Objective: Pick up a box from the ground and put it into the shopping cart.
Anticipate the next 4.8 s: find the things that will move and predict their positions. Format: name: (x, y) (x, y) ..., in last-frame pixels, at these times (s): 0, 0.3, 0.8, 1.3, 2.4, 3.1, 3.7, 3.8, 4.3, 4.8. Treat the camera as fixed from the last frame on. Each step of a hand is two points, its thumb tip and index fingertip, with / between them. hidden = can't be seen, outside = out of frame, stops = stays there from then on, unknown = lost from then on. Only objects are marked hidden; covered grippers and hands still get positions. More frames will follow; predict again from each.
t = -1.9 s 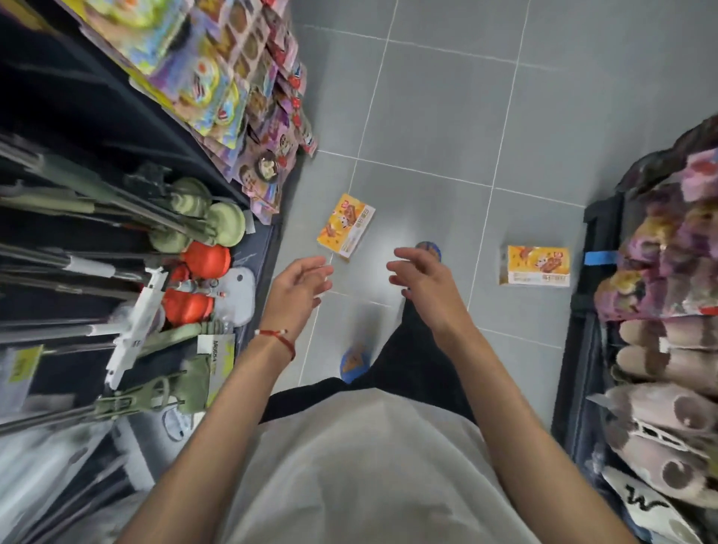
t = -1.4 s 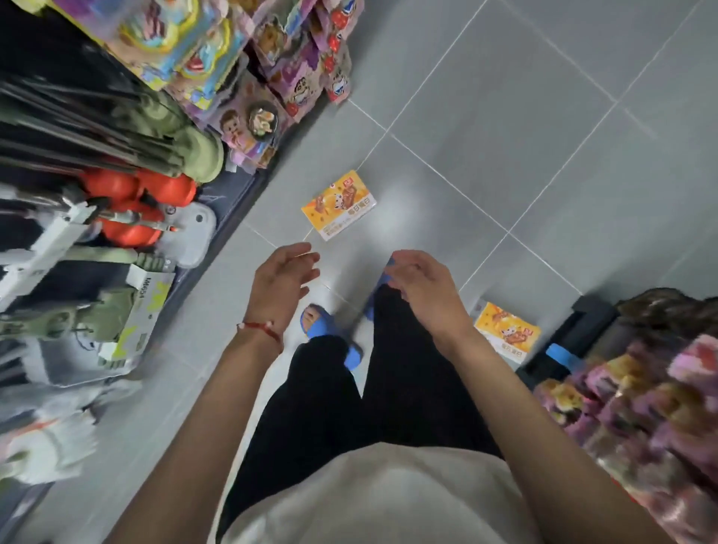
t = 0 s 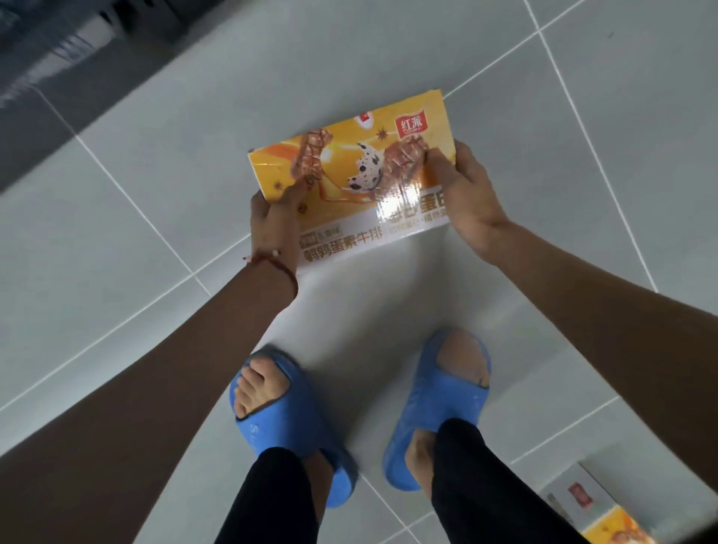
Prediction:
yellow and white snack box: (357, 179) (371, 216) hidden hidden hidden hidden hidden hidden hidden hidden
left hand: (308, 188)/(293, 188) (326, 219)/(294, 223) unknown
right hand: (429, 149)/(428, 147) (451, 186)/(455, 178) unknown

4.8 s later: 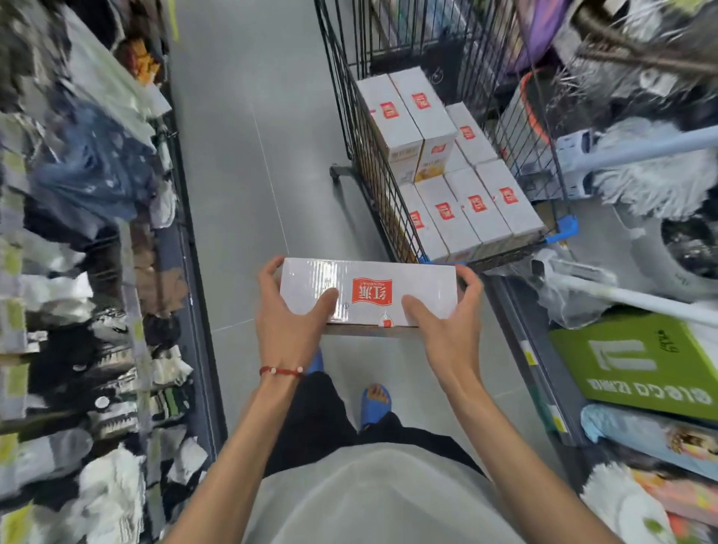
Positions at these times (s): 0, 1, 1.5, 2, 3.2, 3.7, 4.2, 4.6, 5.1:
yellow and white snack box: (369, 296) (432, 62) (484, 43) (462, 95) (455, 106) (455, 106) (455, 106) hidden hidden
left hand: (332, 290)/(286, 258) (416, 19)/outside (475, 6)/outside (453, 66)/(459, 44) (442, 59)/(455, 47) (414, 132)/(435, 132) (344, 292)/(358, 306) (410, 461)/(423, 488) outside
right hand: (405, 298)/(453, 265) (452, 73)/(500, 73) (495, 41)/(543, 65) (475, 97)/(507, 116) (452, 113)/(465, 116) (387, 186)/(404, 182) (274, 335)/(286, 351) (323, 496)/(333, 525) outside

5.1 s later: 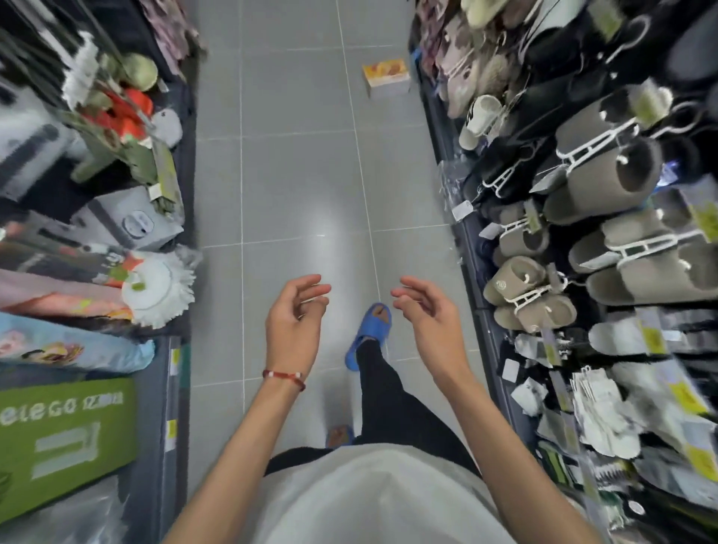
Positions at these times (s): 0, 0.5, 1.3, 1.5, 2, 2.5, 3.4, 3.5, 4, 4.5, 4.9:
yellow and white snack box: (386, 77) (386, 77) (386, 77) (386, 77) (386, 77) (386, 77) (384, 78) (383, 76) (361, 34) outside outside
left hand: (319, 303)/(320, 281) (336, 93)/(337, 75) outside outside outside (361, 6)/(362, 11) (369, 69)/(366, 81) (367, 66)/(363, 76) (344, 22)/(336, 30) outside outside
right hand: (403, 301)/(399, 281) (389, 101)/(387, 83) outside outside outside (383, 11)/(382, 14) (393, 58)/(402, 64) (391, 57)/(401, 62) (370, 18)/(384, 23) outside outside

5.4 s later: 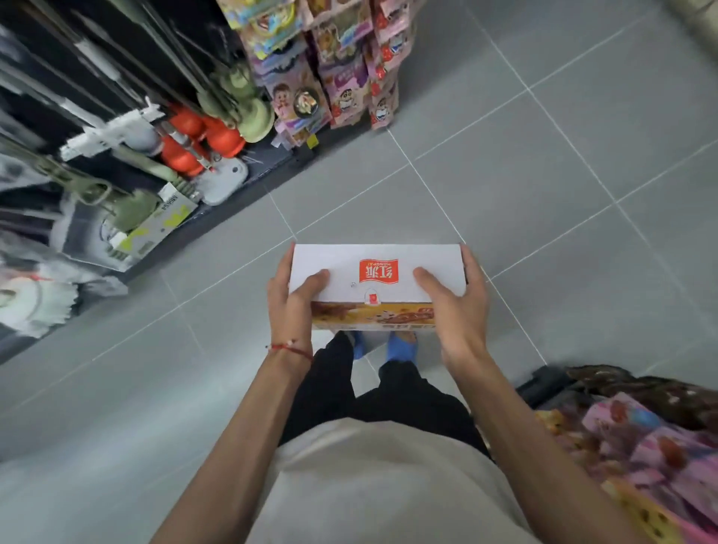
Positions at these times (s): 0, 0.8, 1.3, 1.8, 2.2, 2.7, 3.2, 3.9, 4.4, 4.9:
yellow and white snack box: (377, 285) (82, 439) outside outside outside outside outside outside outside outside
left hand: (330, 274)/(307, 244) (42, 497)/outside outside outside outside outside outside outside outside outside
right hand: (418, 268)/(454, 241) (83, 428)/(91, 347) outside outside outside outside outside outside outside outside

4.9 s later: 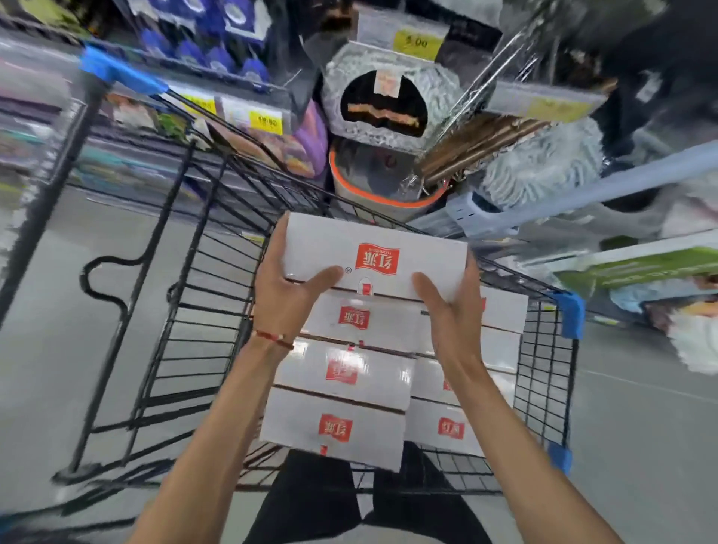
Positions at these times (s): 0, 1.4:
yellow and white snack box: (376, 259) (364, 274)
left hand: (341, 268)/(295, 220) (333, 277)/(305, 249)
right hand: (420, 273)/(454, 240) (399, 297)/(425, 277)

